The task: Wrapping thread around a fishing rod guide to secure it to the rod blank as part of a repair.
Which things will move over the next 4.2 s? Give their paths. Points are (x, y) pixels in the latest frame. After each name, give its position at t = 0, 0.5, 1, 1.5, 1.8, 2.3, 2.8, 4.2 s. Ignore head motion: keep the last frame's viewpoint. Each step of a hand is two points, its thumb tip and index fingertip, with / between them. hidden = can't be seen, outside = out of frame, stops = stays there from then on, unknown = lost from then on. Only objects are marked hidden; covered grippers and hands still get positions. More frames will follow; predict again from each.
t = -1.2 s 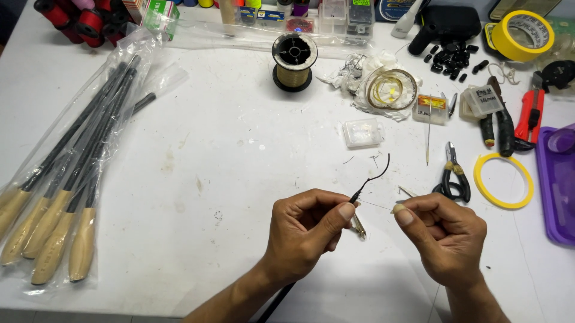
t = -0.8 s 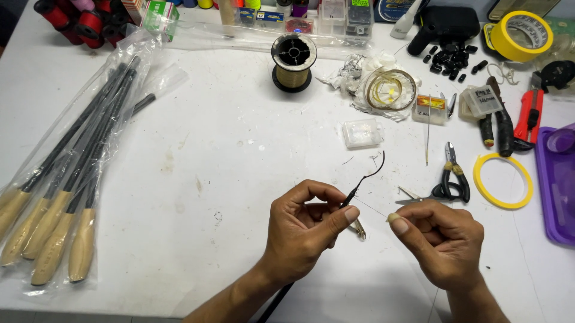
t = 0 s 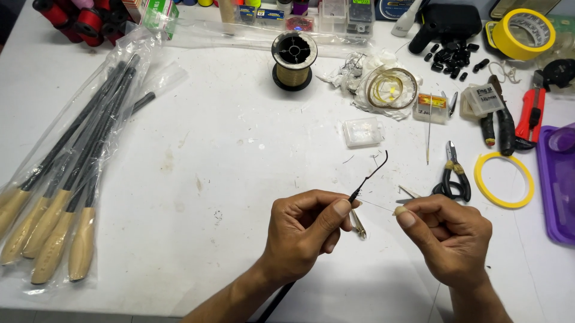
black fishing rod with cord tip: (351, 198) (353, 200) (351, 202) (357, 202) (353, 203) (343, 201) (337, 204) (344, 209)
metal nail clipper: (358, 226) (358, 226) (358, 226) (358, 226) (358, 226) (358, 226) (358, 226) (384, 218)
left hand: (345, 206)/(353, 209) (354, 213)/(347, 210) (353, 215)/(350, 203) (350, 208)/(360, 220) (355, 212)/(359, 220) (356, 209)/(354, 212) (351, 211)/(352, 209) (357, 211)/(358, 215)
right hand: (402, 213)/(402, 216) (401, 213)/(401, 217) (399, 212)/(399, 217) (397, 214)/(397, 218) (392, 214)/(392, 219) (385, 221)/(385, 228) (350, 201)/(350, 188) (382, 244)/(408, 200)

